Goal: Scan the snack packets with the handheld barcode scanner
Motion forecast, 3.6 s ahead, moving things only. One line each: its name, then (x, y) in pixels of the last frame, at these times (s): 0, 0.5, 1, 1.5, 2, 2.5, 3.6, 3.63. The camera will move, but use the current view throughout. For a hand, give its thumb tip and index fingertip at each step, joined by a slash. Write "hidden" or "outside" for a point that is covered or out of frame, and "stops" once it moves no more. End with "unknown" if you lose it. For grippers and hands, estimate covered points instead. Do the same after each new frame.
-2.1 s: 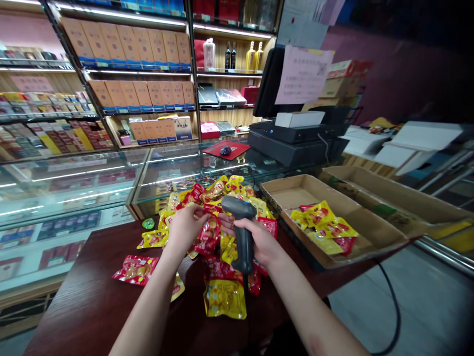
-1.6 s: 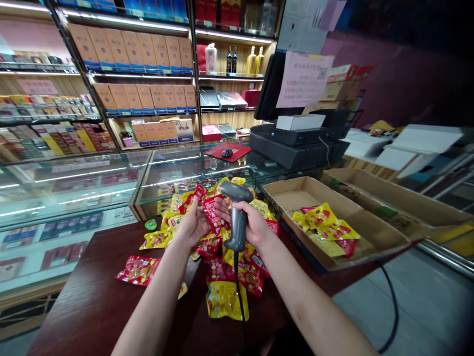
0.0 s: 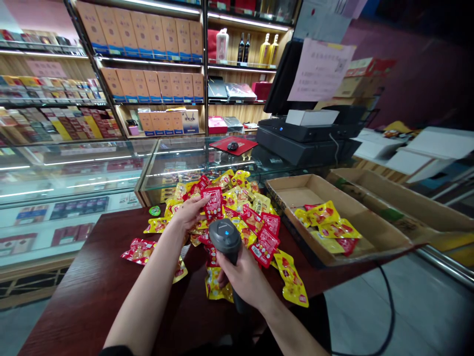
handheld barcode scanner: (230, 253) (237, 246) (247, 212) (318, 202) (358, 199) (272, 204) (236, 211) (237, 211)
red snack packet: (213, 203) (213, 204) (215, 202) (270, 187) (306, 212) stops
left hand: (213, 198)/(211, 201) (213, 199)/(211, 201) (217, 205)/(216, 203) (286, 187)/(282, 186) (312, 185)/(304, 182) (236, 194)/(232, 190) (208, 224)/(208, 209) (209, 223)/(209, 209)
right hand: (218, 254)/(220, 251) (226, 243)/(226, 237) (241, 208)/(238, 202) (313, 196)/(310, 190) (353, 193)/(348, 187) (267, 199)/(263, 194) (229, 206)/(227, 200) (230, 204)/(228, 199)

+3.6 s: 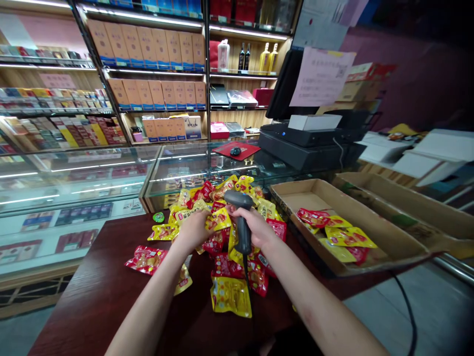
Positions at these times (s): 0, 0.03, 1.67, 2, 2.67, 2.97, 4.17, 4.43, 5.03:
handheld barcode scanner: (241, 218) (242, 218) (235, 274) (236, 272) (237, 271) (242, 262) (302, 203) (311, 193) (244, 221)
small yellow snack packet: (218, 220) (217, 218) (215, 205) (215, 206) (215, 207) (215, 207) (309, 201) stops
left hand: (213, 231)/(213, 216) (214, 230)/(213, 215) (215, 210)/(213, 210) unknown
right hand: (234, 213)/(232, 207) (235, 211)/(233, 205) (220, 272)/(224, 271) (221, 270)/(225, 273) (224, 269)/(226, 271) (229, 256)/(229, 251) unknown

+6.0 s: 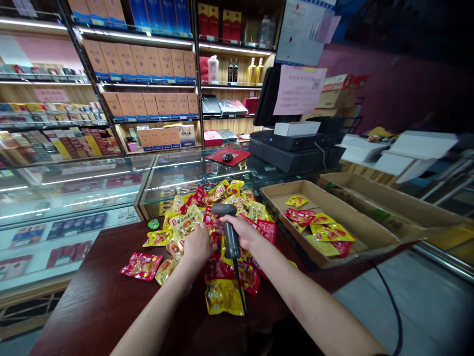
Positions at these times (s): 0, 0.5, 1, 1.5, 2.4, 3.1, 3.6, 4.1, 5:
handheld barcode scanner: (229, 226) (228, 223) (230, 218) (225, 245) (223, 250) (234, 218) (257, 205) (344, 193) (222, 228)
red snack packet: (212, 229) (210, 222) (208, 207) (204, 204) (204, 203) (207, 208) (228, 196) (288, 205) (288, 205)
left hand: (215, 243)/(205, 230) (211, 221)/(208, 218) (212, 209)/(209, 209) (208, 205)/(206, 206) (205, 203)/(204, 202) (207, 205)/(205, 206) (234, 196)/(231, 192) (301, 176)/(293, 173) (197, 232)/(195, 226)
right hand: (220, 219)/(220, 219) (219, 217)/(218, 216) (221, 213)/(222, 212) (215, 241)/(215, 239) (213, 249)/(213, 239) (226, 214)/(225, 210) (251, 197)/(248, 197) (338, 184)/(334, 184) (214, 222)/(213, 222)

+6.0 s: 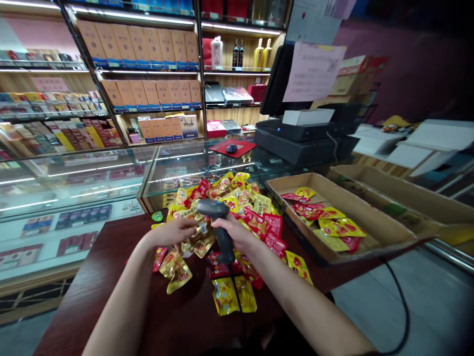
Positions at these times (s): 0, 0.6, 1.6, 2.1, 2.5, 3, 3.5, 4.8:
handheld barcode scanner: (220, 226) (236, 224) (233, 247) (232, 246) (234, 246) (254, 208) (337, 176) (207, 226)
gold snack packet: (199, 230) (213, 208) (209, 205) (209, 206) (210, 205) (233, 206) (303, 184) (293, 199)
left hand: (197, 230)/(202, 231) (213, 198)/(211, 199) (210, 196)/(208, 198) (211, 196)/(209, 198) (212, 197)/(210, 195) (239, 197)/(234, 197) (308, 164)/(296, 166) (192, 222)/(189, 211)
right hand: (212, 224)/(208, 220) (229, 220)/(228, 217) (219, 241)/(221, 241) (217, 241)/(221, 247) (220, 240)/(221, 242) (247, 202)/(245, 200) (325, 169)/(330, 170) (200, 221)/(200, 219)

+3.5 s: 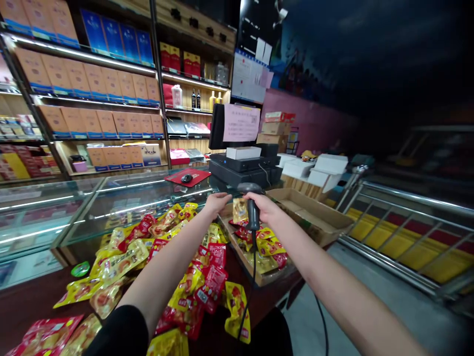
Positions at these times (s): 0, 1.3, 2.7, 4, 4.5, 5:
handheld barcode scanner: (252, 204) (140, 270) (185, 256) (165, 297) (186, 260) (244, 222)
gold snack packet: (240, 210) (236, 224) (236, 224) (236, 224) (236, 224) hidden
pale yellow snack packet: hidden (115, 243) (157, 246) (151, 242) (159, 250) (216, 219)
left hand: (235, 194)/(230, 195) (124, 268)/(123, 253) (154, 255)/(155, 246) (145, 249)/(144, 241) (150, 259)/(149, 255) (211, 220)/(207, 217)
right hand: (244, 198)/(247, 199) (131, 265)/(131, 263) (175, 256)/(177, 254) (146, 291)/(153, 296) (177, 256)/(178, 251) (237, 216)/(236, 215)

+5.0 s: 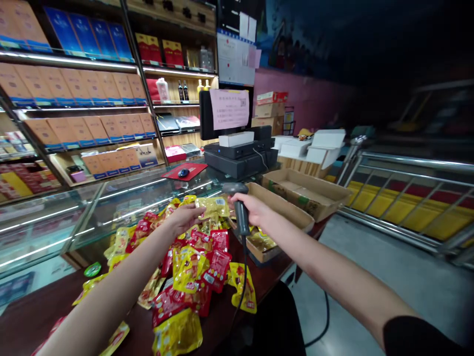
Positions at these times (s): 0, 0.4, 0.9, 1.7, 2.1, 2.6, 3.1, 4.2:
handheld barcode scanner: (239, 206) (269, 189) (201, 221) (170, 251) (167, 251) (164, 251) (164, 266) (165, 296)
pale yellow snack packet: (213, 207) (257, 213) stops
red snack packet: hidden hidden hidden (160, 250) (146, 254) (151, 253) hidden hidden
left hand: (207, 209)/(203, 206) (237, 187)/(235, 183) (165, 221)/(166, 216) (160, 254)/(154, 257) (144, 249)/(138, 249) (147, 241)/(153, 249) unknown
right hand: (232, 201)/(231, 200) (262, 185)/(262, 183) (193, 219)/(191, 216) (162, 250)/(163, 249) (159, 250)/(158, 247) (157, 249)/(154, 246) (149, 270)/(150, 262) (149, 301)/(152, 296)

